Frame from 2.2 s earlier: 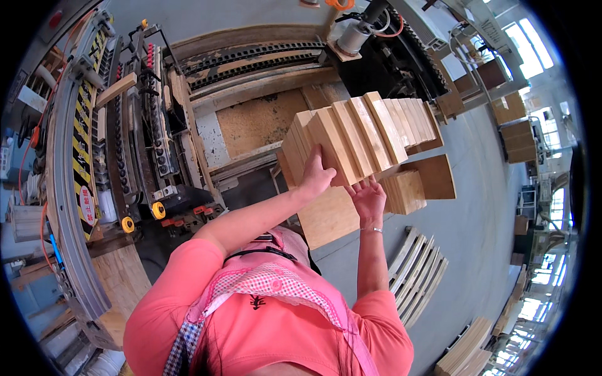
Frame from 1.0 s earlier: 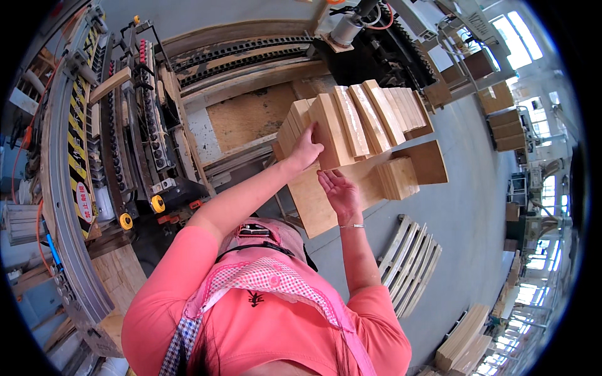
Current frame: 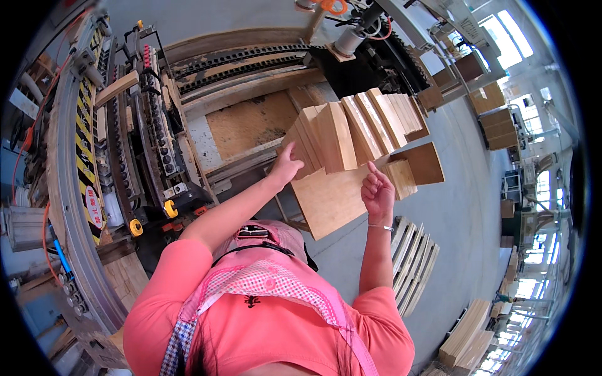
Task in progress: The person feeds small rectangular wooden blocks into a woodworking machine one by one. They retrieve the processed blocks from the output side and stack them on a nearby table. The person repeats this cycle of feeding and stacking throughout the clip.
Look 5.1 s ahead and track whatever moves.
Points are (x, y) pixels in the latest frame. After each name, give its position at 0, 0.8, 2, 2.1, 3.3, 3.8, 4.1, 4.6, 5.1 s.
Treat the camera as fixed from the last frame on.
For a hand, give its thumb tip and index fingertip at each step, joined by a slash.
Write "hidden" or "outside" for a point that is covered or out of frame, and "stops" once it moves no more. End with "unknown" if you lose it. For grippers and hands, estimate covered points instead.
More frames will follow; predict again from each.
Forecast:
wooden block with drilled holes: (117, 88) (117, 88) (125, 116) (125, 123) (140, 172) stops
plain rectangular wooden block: (388, 118) (330, 112) (125, 106) (125, 113) (113, 91) stops
left hand: (301, 164)/(294, 143) (214, 176)/(208, 160) (142, 138)/(137, 136) (142, 132)/(137, 132) (141, 168)/(140, 166) (149, 170)/(149, 166) stops
right hand: (378, 170)/(371, 162) (324, 124)/(336, 121) (147, 106)/(144, 102) (150, 114)/(146, 110) (129, 94)/(130, 84) (126, 94)/(128, 84) (126, 93)/(130, 85) (126, 95)/(129, 86) (122, 96)/(126, 86)

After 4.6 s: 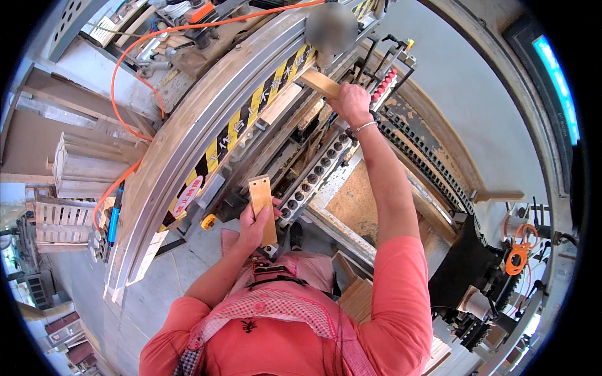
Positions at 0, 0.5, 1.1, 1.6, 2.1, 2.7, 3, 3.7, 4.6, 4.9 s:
wooden block with drilled holes: (262, 209) (263, 207) (263, 209) (265, 208) (269, 206) (275, 209) (270, 210) (270, 205) stops
left hand: (266, 206)/(273, 199) (267, 206)/(274, 198) (270, 207)/(275, 200) (274, 210)/(279, 200) (287, 214)/(284, 201) (301, 213)/(299, 199) (296, 212)/(295, 196) (289, 212)/(286, 201) stops
right hand: (333, 100)/(345, 96) (329, 97)/(342, 92) (325, 97)/(340, 91) (329, 96)/(342, 90) (328, 94)/(342, 87) (343, 94)/(354, 83) (341, 93)/(352, 82) (332, 96)/(342, 88) (334, 96)/(341, 86) (330, 103)/(339, 92)

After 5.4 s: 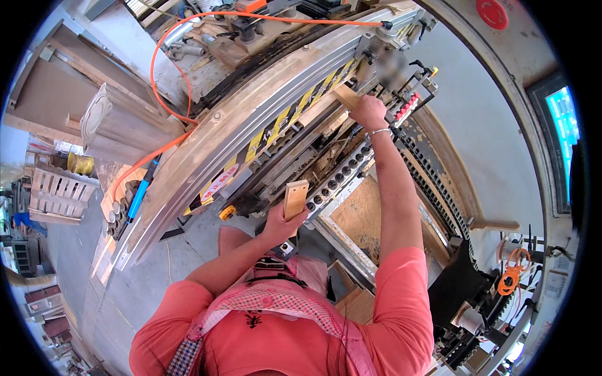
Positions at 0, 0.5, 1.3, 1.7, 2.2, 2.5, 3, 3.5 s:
wooden block with drilled holes: (294, 204) (293, 204) (303, 200) (279, 262) (138, 264) (133, 217) (144, 210) (142, 212)
plain rectangular wooden block: (350, 99) (350, 98) (350, 100) (355, 100) (309, 144) stops
left hand: (306, 214)/(304, 207) (307, 215)/(304, 205) (309, 212)/(303, 200) (274, 263)/(271, 255) (134, 264)/(136, 261) (127, 217)/(127, 216) (139, 210)/(138, 208) (141, 214)/(138, 210)
right hand: (359, 111)/(362, 108) (357, 110)/(361, 107) (354, 112)/(366, 108) (358, 106)/(368, 96) (308, 189)/(312, 178) (233, 288)/(231, 282) (229, 302)/(224, 296) (221, 311)/(214, 306)

